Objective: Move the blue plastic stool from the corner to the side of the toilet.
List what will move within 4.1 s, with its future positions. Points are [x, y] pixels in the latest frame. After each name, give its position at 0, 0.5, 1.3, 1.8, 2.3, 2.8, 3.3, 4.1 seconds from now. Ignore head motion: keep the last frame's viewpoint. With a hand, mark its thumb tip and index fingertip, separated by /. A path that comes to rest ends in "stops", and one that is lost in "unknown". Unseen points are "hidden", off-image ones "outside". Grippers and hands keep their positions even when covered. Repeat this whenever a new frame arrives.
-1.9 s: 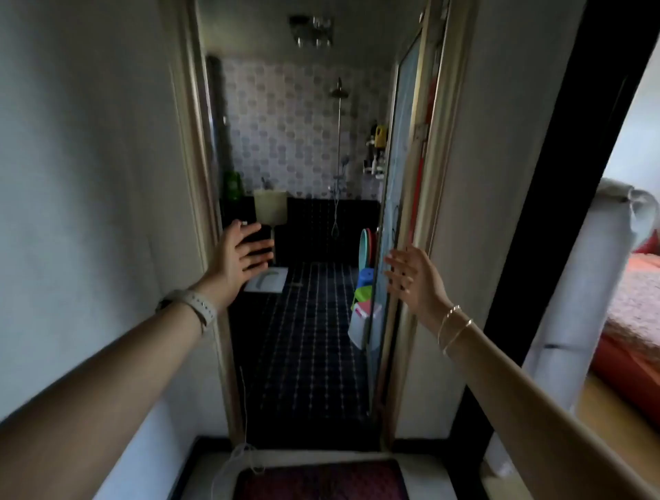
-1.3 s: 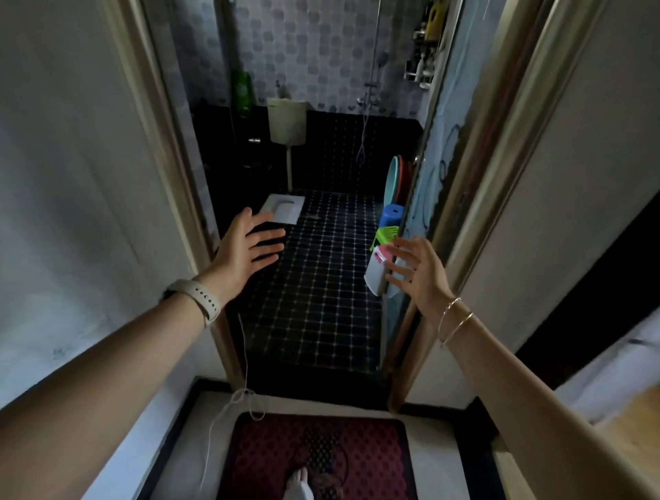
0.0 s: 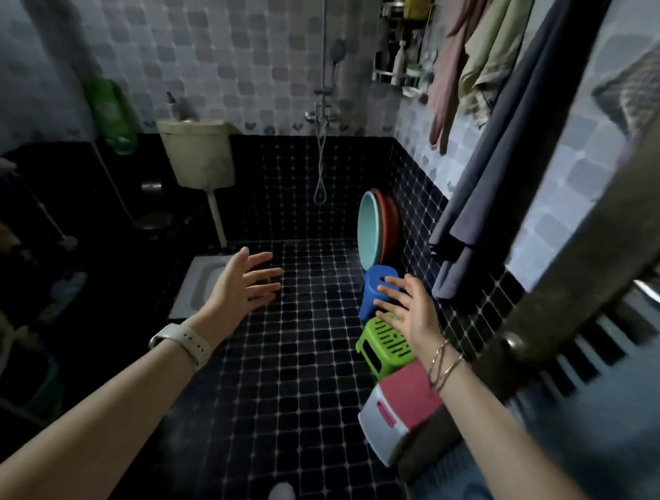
blue plastic stool: [378, 289] [378, 289] [379, 281] [381, 294] [337, 269] [281, 238] [258, 235] [263, 221]
left hand: [254, 242]/[275, 249] [313, 176]/[323, 185] [360, 246]/[361, 246] [371, 279]/[368, 278] [331, 253]/[329, 259] [273, 230]/[271, 235] [249, 231]/[248, 233] [320, 201]/[321, 207]
right hand: [401, 271]/[382, 275] [385, 202]/[376, 205] [387, 261]/[387, 264] [392, 284]/[393, 288] [350, 261]/[350, 263] [291, 231]/[294, 234] [270, 231]/[271, 234] [332, 215]/[330, 218]

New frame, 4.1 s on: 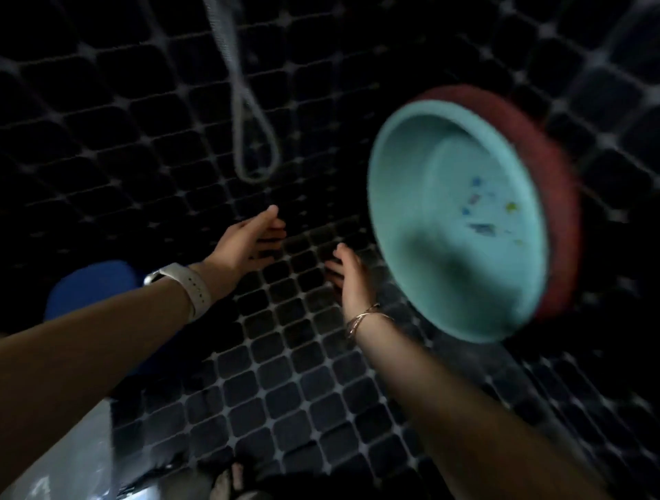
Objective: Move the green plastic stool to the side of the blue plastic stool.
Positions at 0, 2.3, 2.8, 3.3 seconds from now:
green slotted plastic stool: hidden [251, 320] [236, 310] [223, 302]
left hand: [273, 207]/[284, 226] [190, 279]/[184, 266] unknown
right hand: [337, 248]/[328, 254] [289, 317]/[298, 322] unknown

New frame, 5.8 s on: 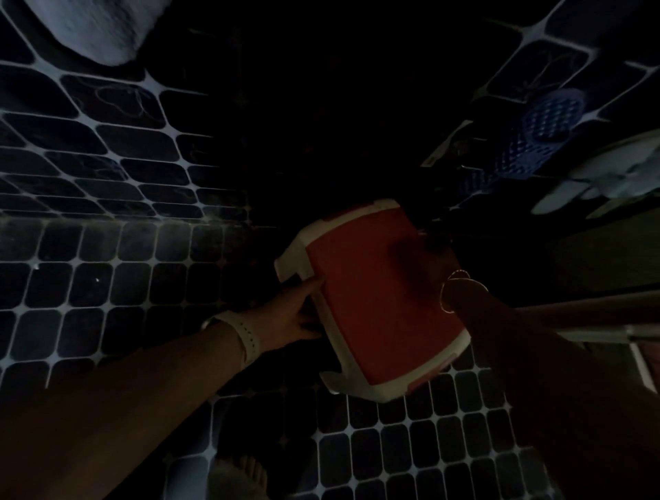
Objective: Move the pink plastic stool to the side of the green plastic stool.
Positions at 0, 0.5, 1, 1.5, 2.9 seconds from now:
pink and white plastic stool: [376, 299] [228, 322] outside hidden outside
left hand: [331, 275]/[333, 283] [131, 296]/[154, 308] outside unknown
right hand: [409, 248]/[415, 248] [245, 243]/[262, 245] outside unknown

